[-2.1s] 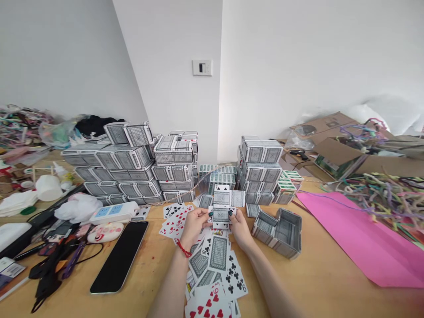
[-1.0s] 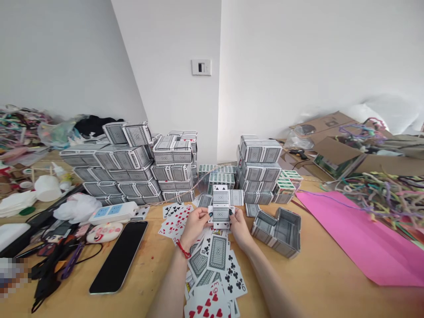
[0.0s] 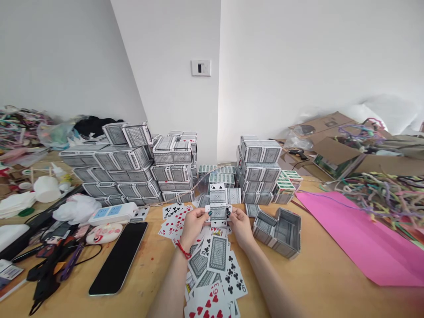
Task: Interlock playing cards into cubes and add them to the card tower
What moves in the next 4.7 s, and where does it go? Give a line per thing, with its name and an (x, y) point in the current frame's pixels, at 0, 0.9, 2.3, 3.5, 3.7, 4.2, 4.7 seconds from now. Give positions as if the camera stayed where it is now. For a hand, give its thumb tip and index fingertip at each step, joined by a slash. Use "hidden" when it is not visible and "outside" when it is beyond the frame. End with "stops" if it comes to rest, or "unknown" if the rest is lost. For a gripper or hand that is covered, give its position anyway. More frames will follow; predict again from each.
interlocked playing card piece: (219, 207) (219, 206) (218, 206) (216, 207) (213, 203) (201, 204) (203, 205)
left hand: (212, 215)/(212, 212) (212, 215)/(212, 212) (206, 211)/(207, 207) (210, 213)/(209, 206) (207, 210)/(207, 205) (193, 203)/(194, 202) (198, 206)/(198, 198)
right hand: (228, 211)/(228, 213) (232, 208)/(229, 211) (229, 212)/(229, 207) (228, 211)/(227, 208) (229, 212)/(224, 208) (217, 273)/(207, 231) (222, 234)/(222, 234)

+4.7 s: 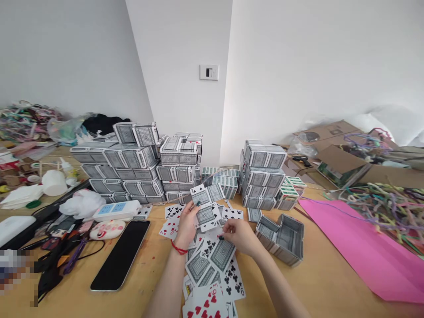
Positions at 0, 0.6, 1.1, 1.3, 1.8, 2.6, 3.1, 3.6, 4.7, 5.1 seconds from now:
interlocked playing card piece: (206, 207) (208, 203) (217, 211) (219, 209) (219, 211) (218, 211) (218, 212) (218, 212) (218, 211) (215, 227)
single grey-backed playing card: (223, 253) (232, 222) (227, 237) (229, 236) (230, 238) stops
left hand: (201, 207)/(201, 199) (200, 206)/(200, 198) (210, 212)/(210, 203) (213, 216)/(214, 208) (211, 216)/(207, 216) (209, 216)/(206, 216) (209, 216)/(206, 217) (208, 216)/(205, 216) (209, 216)/(208, 215) (206, 216)/(204, 218)
right hand: (224, 236)/(224, 236) (240, 208)/(239, 213) (225, 217)/(223, 222) (228, 217)/(226, 218) (228, 218)/(229, 220) (228, 218)/(230, 222) (228, 218)/(230, 222) (227, 219)/(229, 223) (227, 219)/(226, 222) (233, 217)/(231, 207)

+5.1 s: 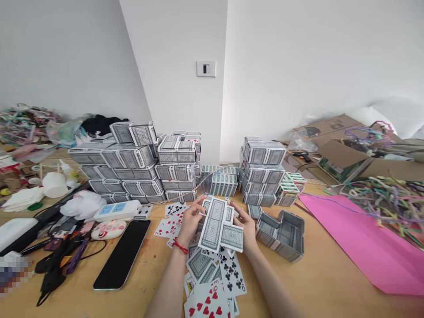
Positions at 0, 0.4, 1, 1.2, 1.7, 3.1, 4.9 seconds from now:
interlocked playing card piece: (215, 224) (211, 225) (212, 224) (212, 224) (212, 225) (205, 198) (209, 232)
single grey-backed playing card: (232, 238) (223, 242) (238, 248) (238, 248) (239, 249) (220, 247) (228, 227)
left hand: (206, 214)/(205, 216) (204, 213)/(205, 211) (209, 211)/(208, 215) (209, 211)/(206, 216) (209, 213)/(209, 212) (205, 207)/(205, 203) (210, 222)/(215, 214)
right hand: (233, 214)/(231, 204) (228, 215)/(228, 225) (225, 217)/(229, 226) (225, 217)/(228, 226) (225, 216)/(229, 225) (218, 260)/(211, 227) (233, 211)/(234, 217)

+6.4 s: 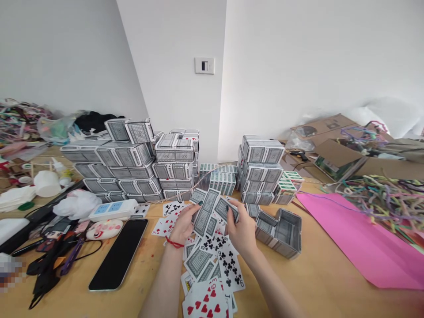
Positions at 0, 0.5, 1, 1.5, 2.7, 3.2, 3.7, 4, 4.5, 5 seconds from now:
interlocked playing card piece: (206, 214) (209, 214) (210, 216) (212, 219) (210, 226) (210, 228) (213, 228) stops
single grey-backed playing card: (225, 209) (225, 212) (224, 216) (224, 219) hidden hidden hidden hidden hidden hidden
left hand: (203, 207)/(204, 205) (205, 208)/(205, 209) (207, 210)/(205, 212) (210, 211)/(209, 213) (200, 202)/(206, 197) (203, 202)/(208, 199) (206, 202)/(211, 200) (203, 200)/(212, 200) (207, 202)/(213, 202) (212, 206)/(213, 199)
right hand: (229, 212)/(228, 204) (230, 210)/(228, 208) (228, 211)/(228, 211) (227, 211)/(228, 211) (224, 215)/(224, 214) (223, 216)/(224, 214) (226, 215)/(227, 216) (226, 214)/(227, 215) (226, 214)/(226, 213) (227, 213)/(227, 212)

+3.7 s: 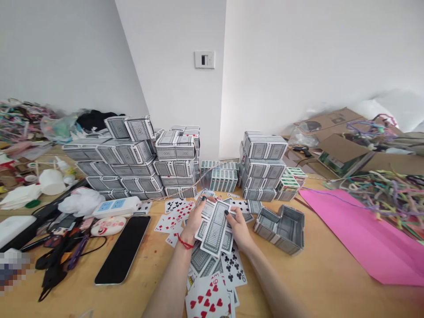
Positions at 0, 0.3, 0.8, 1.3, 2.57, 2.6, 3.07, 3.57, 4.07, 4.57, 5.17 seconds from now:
interlocked playing card piece: (215, 224) (215, 225) (216, 225) (217, 224) (217, 214) (217, 214) (217, 214) (213, 208) (210, 203) (219, 202) (218, 204)
left hand: (208, 199)/(212, 197) (204, 197)/(214, 197) (208, 199)/(214, 199) (213, 203)/(215, 196) (214, 207)/(214, 203) (214, 207)/(214, 203) (214, 208)/(214, 203) (208, 202)/(207, 196) (210, 207)/(213, 202) (204, 200)/(194, 188) (214, 209)/(214, 204)
right hand: (227, 211)/(229, 212) (227, 211)/(229, 212) (227, 211)/(228, 210) (229, 210)/(228, 208) (232, 207)/(227, 209) (232, 207)/(227, 209) (232, 208)/(226, 210) (228, 211)/(223, 210) (236, 204)/(224, 210) (233, 210)/(232, 204) (231, 207)/(227, 210)

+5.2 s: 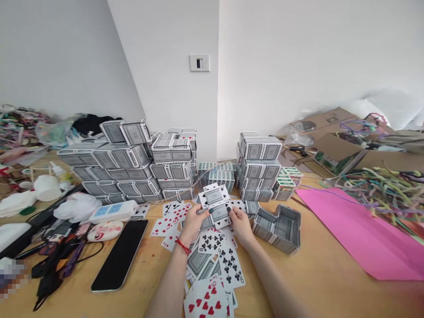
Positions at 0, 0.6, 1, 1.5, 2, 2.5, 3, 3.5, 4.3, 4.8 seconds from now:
right hand: (228, 209)/(225, 212) (227, 210)/(231, 220) (227, 210)/(230, 219) (230, 207)/(227, 212) (227, 211)/(224, 202) (230, 210)/(225, 210) (228, 214)/(223, 209) (227, 214)/(219, 209) (228, 209)/(221, 209) (230, 208)/(224, 207)

